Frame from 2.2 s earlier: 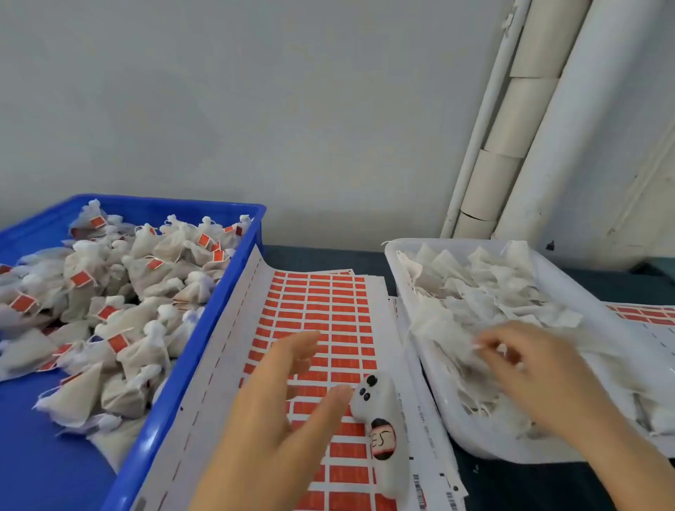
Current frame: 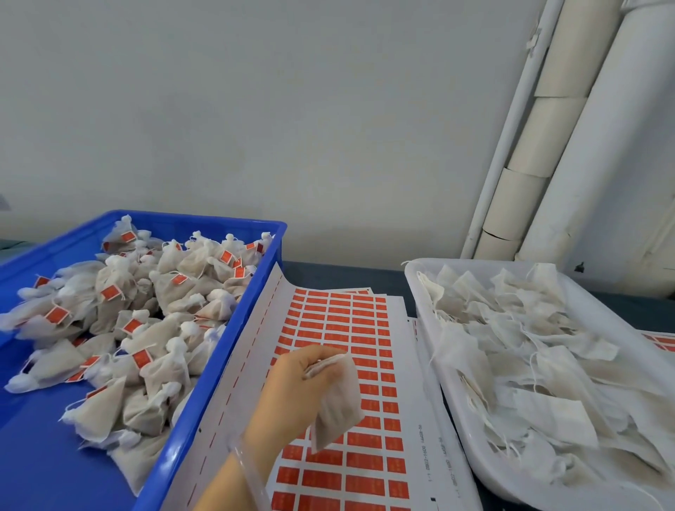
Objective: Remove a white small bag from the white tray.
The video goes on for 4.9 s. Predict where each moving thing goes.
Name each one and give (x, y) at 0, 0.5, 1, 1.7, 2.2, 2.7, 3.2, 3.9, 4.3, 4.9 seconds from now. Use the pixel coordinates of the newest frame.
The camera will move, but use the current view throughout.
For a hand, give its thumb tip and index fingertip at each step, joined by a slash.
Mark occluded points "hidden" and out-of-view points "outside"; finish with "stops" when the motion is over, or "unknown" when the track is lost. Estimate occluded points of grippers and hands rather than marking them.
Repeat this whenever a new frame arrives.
small white drawstring bag: hidden hidden hidden (352, 389) (330, 403) (353, 395) (342, 397) (340, 397) (339, 398) (359, 433)

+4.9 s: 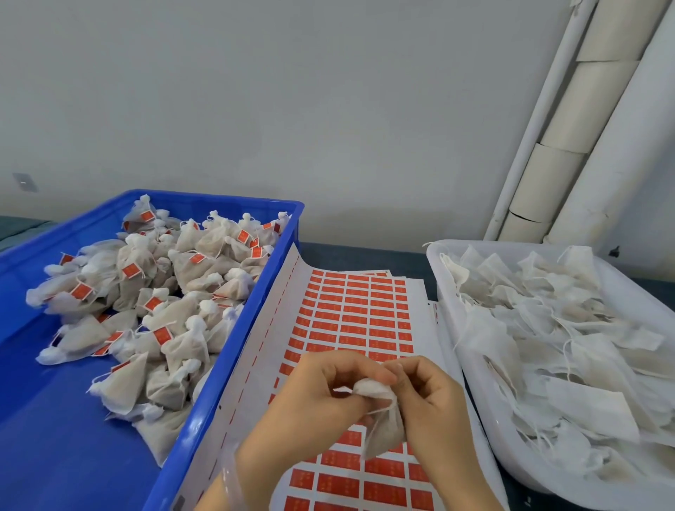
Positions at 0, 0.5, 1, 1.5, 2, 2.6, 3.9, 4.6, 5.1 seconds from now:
small white drawstring bag: (382, 417) (385, 403) (376, 394) (374, 412) (380, 414) (381, 424) (362, 414) (357, 404) (356, 424)
left hand: (381, 390)/(407, 381) (377, 380)/(381, 370) (392, 372)/(391, 392) (373, 382)/(382, 383) (392, 392)/(387, 389) (368, 389)/(380, 398) (358, 372)/(370, 371) (354, 370)/(374, 394) (367, 391)/(373, 385)
right hand: (389, 363)/(375, 368) (399, 360)/(393, 360) (373, 373)/(376, 359) (376, 366)/(376, 353) (375, 362)/(372, 356) (365, 381)/(384, 339) (364, 388)/(380, 376) (348, 384)/(347, 366) (362, 378)/(366, 381)

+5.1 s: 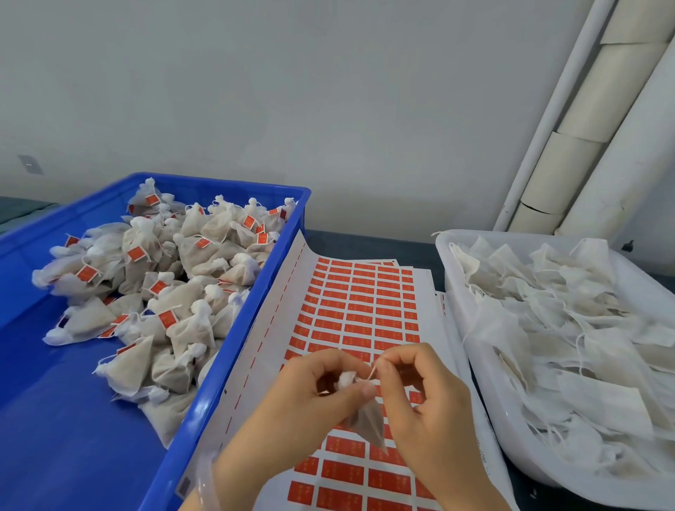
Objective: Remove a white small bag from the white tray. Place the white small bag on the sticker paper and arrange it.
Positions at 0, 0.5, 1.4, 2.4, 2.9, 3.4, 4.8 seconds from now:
small white drawstring bag: (364, 412) (359, 398) (360, 419) (310, 419) (296, 419) (283, 420) (290, 420)
left hand: (375, 379)/(381, 373) (376, 370)/(376, 366) (384, 384)/(378, 381) (309, 382)/(311, 388) unknown
right hand: (370, 366)/(375, 369) (384, 358)/(383, 360) (407, 362)/(408, 372) (376, 385)/(377, 390) (314, 401)/(306, 385) (321, 413)/(295, 405) (312, 408)/(299, 405)

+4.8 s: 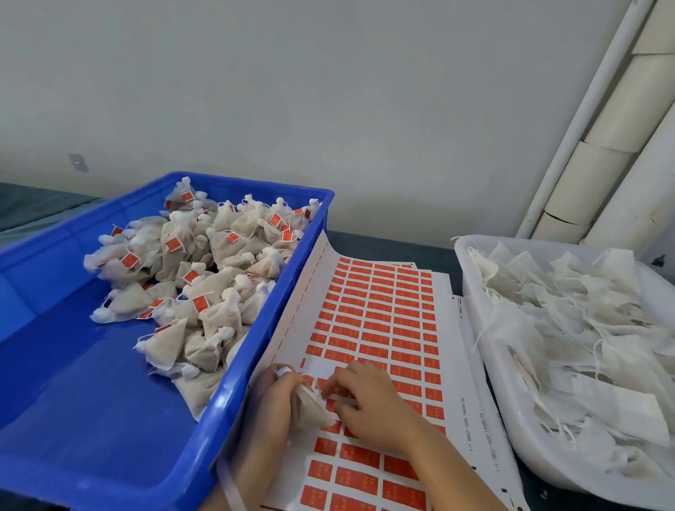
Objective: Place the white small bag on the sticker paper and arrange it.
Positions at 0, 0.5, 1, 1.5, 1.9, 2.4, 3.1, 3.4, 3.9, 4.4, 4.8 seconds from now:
small white drawstring bag: (308, 404) (305, 403) (306, 404) (329, 388) (365, 375) (388, 360) stops
left hand: (299, 376)/(301, 367) (297, 375)/(299, 366) (300, 379)/(302, 369) (330, 360)/(329, 357) (335, 401)/(345, 384) (342, 433)/(359, 399) (340, 437)/(358, 402) (342, 432)/(359, 398) (345, 434)/(362, 399) (346, 421)/(359, 393) (358, 422)/(366, 386)
right hand: (329, 395)/(316, 392) (329, 397)/(320, 397) (327, 394)/(319, 391) (316, 401)/(319, 357) (351, 372)/(350, 363) (377, 353)/(379, 343) stops

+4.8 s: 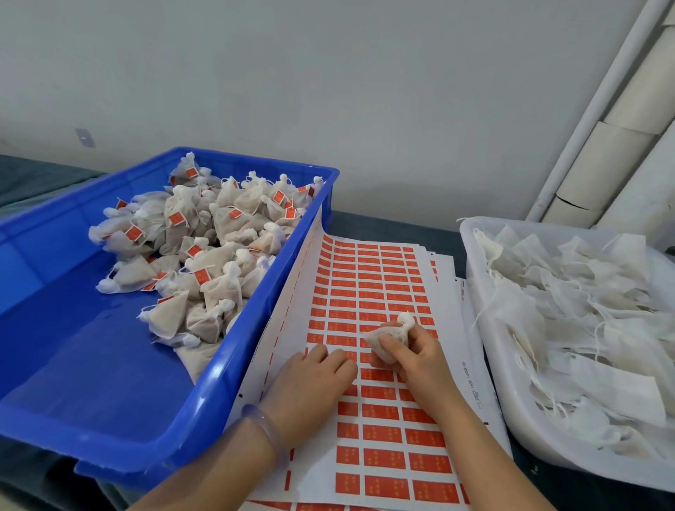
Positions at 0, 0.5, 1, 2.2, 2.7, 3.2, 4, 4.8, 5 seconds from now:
small white drawstring bag: (388, 338) (388, 339) (389, 339) (433, 339) (428, 339) stops
left hand: (354, 395)/(364, 361) (347, 373)/(359, 353) (352, 380)/(354, 367) (404, 387)/(404, 377) (399, 385)/(402, 380) (401, 380)/(400, 372) (402, 385)/(402, 378) stops
right hand: (378, 332)/(380, 323) (378, 331)/(379, 321) (380, 331)/(380, 323) (423, 326)/(423, 318) stops

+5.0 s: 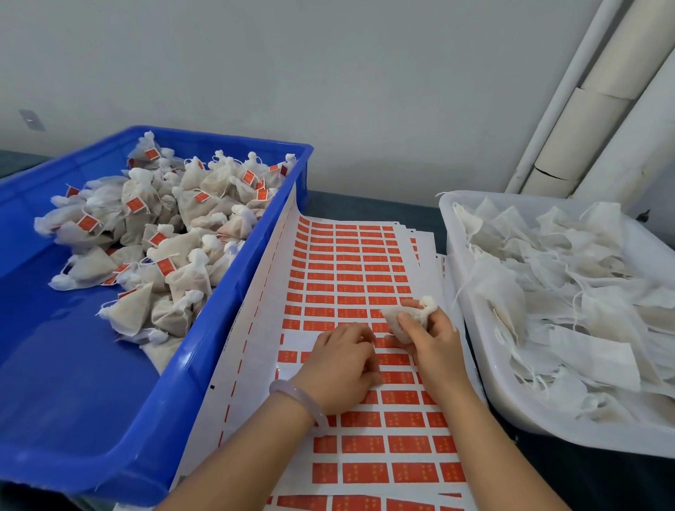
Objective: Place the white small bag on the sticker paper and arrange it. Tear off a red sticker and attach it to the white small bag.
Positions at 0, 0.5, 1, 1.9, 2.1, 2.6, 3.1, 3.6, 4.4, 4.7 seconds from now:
small white drawstring bag: (407, 319) (407, 319) (407, 320) (412, 322) (411, 322) (392, 329) (353, 355) (354, 355) (355, 354) (374, 351)
sheet of red stickers: (333, 329) (333, 328) (334, 328) (344, 334) (347, 332) (348, 330) (351, 326) (362, 322) (365, 313) (357, 324)
left hand: (383, 365)/(380, 361) (383, 365)/(381, 357) (385, 365)/(380, 360) (311, 359)/(312, 328) (313, 355)/(304, 307) (335, 376)/(314, 312) (333, 364)/(324, 319) (318, 352)/(310, 313) (327, 313)/(260, 281) (305, 301)/(300, 301)
right hand: (400, 307)/(403, 301) (401, 308)/(403, 299) (399, 307)/(402, 301) (404, 308)/(408, 312) (402, 309)/(408, 313) (367, 321)/(372, 313) (314, 367)/(321, 302) (328, 348)/(316, 329) (332, 344)/(325, 326) (338, 336)/(334, 306)

